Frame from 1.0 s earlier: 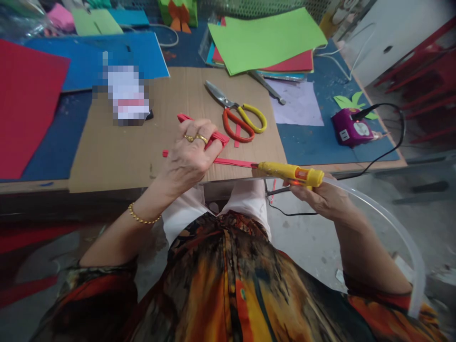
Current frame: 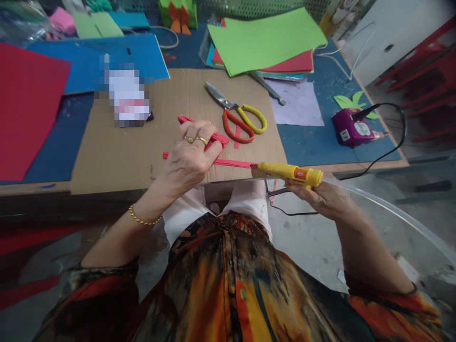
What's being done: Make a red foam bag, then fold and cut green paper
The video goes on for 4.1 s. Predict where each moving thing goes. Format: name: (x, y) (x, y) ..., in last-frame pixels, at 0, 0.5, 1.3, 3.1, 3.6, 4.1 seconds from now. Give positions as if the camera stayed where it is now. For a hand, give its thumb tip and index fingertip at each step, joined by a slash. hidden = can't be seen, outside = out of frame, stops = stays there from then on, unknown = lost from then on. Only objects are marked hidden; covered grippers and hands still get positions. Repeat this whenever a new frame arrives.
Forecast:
yellow hot glue gun: (292, 175) (292, 173) (296, 174) (296, 108) (304, 120) (304, 120)
folded red foam bag: (208, 134) (208, 134) (207, 134) (192, 124) (145, 138) (61, 174)
long red foam strip: (216, 161) (216, 161) (216, 161) (216, 161) (212, 158) (209, 167)
left hand: (217, 145)/(218, 148) (214, 147)/(221, 150) (214, 146)/(218, 149) (199, 138)/(203, 136) (146, 157)/(155, 147) (72, 188)/(85, 181)
right hand: (287, 183)/(286, 195) (284, 180)/(294, 195) (288, 180)/(296, 196) (301, 116)/(311, 103) (233, 160)/(234, 162) (235, 161)/(235, 161)

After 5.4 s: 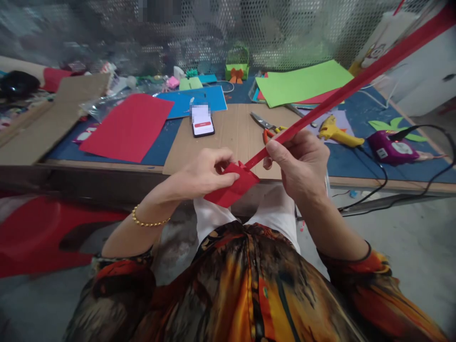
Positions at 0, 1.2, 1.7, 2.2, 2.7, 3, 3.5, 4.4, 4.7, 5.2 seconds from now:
long red foam strip: (342, 93) (324, 100) (323, 102) (327, 105) (326, 105) (325, 105) (324, 106) (302, 102) (310, 99) (303, 159)
left hand: (236, 176)/(232, 176) (238, 176)/(233, 176) (239, 176)/(235, 176) (244, 175)/(238, 176) (246, 174)/(238, 177) (245, 173)/(234, 178) (240, 179)/(239, 174) (240, 173)/(236, 171) (239, 171)/(235, 171) (239, 169)/(237, 169)
right hand: (266, 134)/(270, 144) (255, 151)/(263, 157) (253, 152)/(262, 159) (253, 155)/(262, 161) (253, 155)/(262, 161) (253, 155)/(263, 161) (252, 154)/(262, 159) (242, 162)/(253, 166) (249, 158)/(255, 165) (252, 158)/(248, 160)

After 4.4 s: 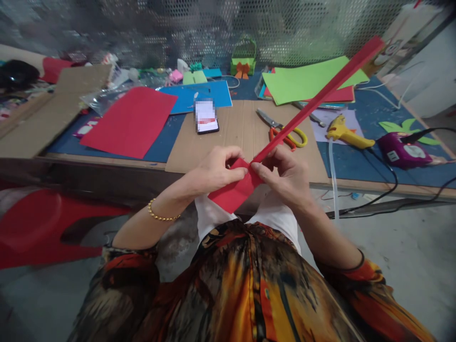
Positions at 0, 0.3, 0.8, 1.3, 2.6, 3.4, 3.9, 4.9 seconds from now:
folded red foam bag: (236, 187) (237, 188) (241, 185) (238, 180) (240, 166) (242, 166) (257, 159) (271, 152)
long red foam strip: (318, 100) (327, 97) (317, 161) (258, 200) (255, 191) (252, 197) (286, 178) (315, 164)
left hand: (245, 173)/(241, 171) (244, 171)/(240, 171) (244, 169)/(242, 169) (244, 163)/(239, 163) (239, 153)/(238, 151) (241, 151)/(241, 151) (259, 139)/(244, 155) (264, 163)/(258, 152)
right hand: (248, 162)/(259, 166) (256, 158)/(261, 165) (258, 157)/(255, 160) (252, 168)/(242, 161) (252, 184)/(235, 169) (248, 188)/(238, 168) (273, 173)/(270, 150) (281, 156)/(294, 137)

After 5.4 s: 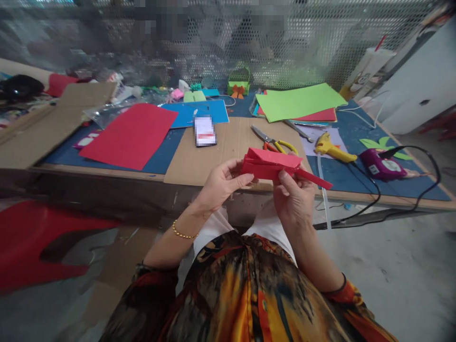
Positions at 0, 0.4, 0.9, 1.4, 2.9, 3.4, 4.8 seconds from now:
folded red foam bag: (271, 164) (270, 165) (264, 173) (251, 205) (237, 210) (242, 198) (209, 165)
long red foam strip: (305, 175) (305, 176) (298, 170) (308, 168) (325, 165) (326, 145) (239, 78)
scissors with red and yellow handles: (274, 143) (274, 143) (274, 143) (274, 143) (274, 143) (274, 143) (292, 146)
left hand: (258, 175)/(256, 165) (256, 171)/(254, 165) (249, 172)/(245, 167) (246, 190)/(250, 180) (246, 196)/(249, 185) (251, 205)/(249, 192) (218, 160)/(215, 149)
right hand: (278, 170)/(290, 152) (276, 172)/(290, 151) (282, 189)/(294, 151) (286, 176)/(292, 151) (252, 196)/(254, 193) (250, 182)/(255, 187) (272, 153)/(274, 145)

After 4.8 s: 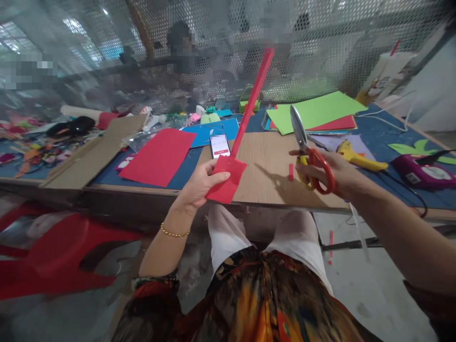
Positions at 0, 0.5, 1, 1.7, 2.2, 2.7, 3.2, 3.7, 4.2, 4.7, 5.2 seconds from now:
folded red foam bag: (227, 180) (240, 185) (243, 191) (242, 194) (244, 194) (245, 193) (251, 173) (238, 166) (252, 161) (253, 168) (252, 166)
long red foam strip: (252, 103) (284, 102) (303, 109) (336, 96) (340, 98) (343, 98) (295, 151) stops
scissors with red and yellow handles: (309, 157) (290, 190) (291, 191) (289, 189) (293, 193) (296, 194) (296, 175) (286, 162) stops
left hand: (236, 175)/(232, 165) (252, 182)/(249, 172) (255, 188)/(252, 178) (256, 189)/(255, 177) (255, 190)/(252, 181) (258, 187)/(254, 177) (260, 171)/(256, 165) (235, 169)/(240, 167) (249, 165)/(254, 162) (246, 174)/(257, 161) (245, 170)/(256, 161)
right hand: (289, 166)/(290, 157) (266, 198)/(273, 187) (268, 203)/(271, 186) (272, 196)/(274, 173) (272, 206)/(268, 180) (275, 204)/(270, 184) (275, 178)/(281, 184) (283, 165)/(289, 165) (275, 101)/(274, 106) (249, 97)/(253, 98) (241, 87)/(254, 87)

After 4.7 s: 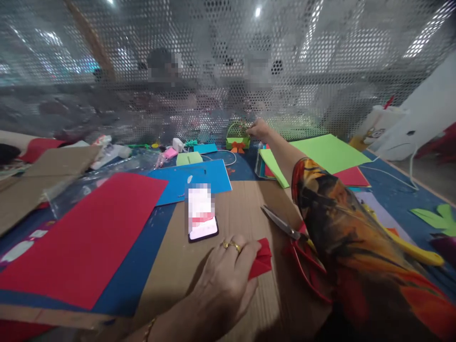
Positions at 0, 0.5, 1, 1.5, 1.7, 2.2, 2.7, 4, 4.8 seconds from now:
folded red foam bag: (255, 259) (253, 256) (254, 253) (253, 248) (240, 228) outside outside outside outside
green foam basket with orange bow: (238, 142) (237, 144) (240, 136) (244, 149) stops
left hand: (244, 268)/(261, 250) (243, 260)/(260, 249) (242, 259)/(259, 248) (244, 248)/(256, 240) (241, 235)/(248, 222) outside/(320, 312) unknown
right hand: (239, 134)/(242, 135) (230, 128)/(246, 129) (235, 127)/(248, 123) (254, 129)/(259, 129) (265, 144)/(268, 151) outside/(306, 337) outside outside outside

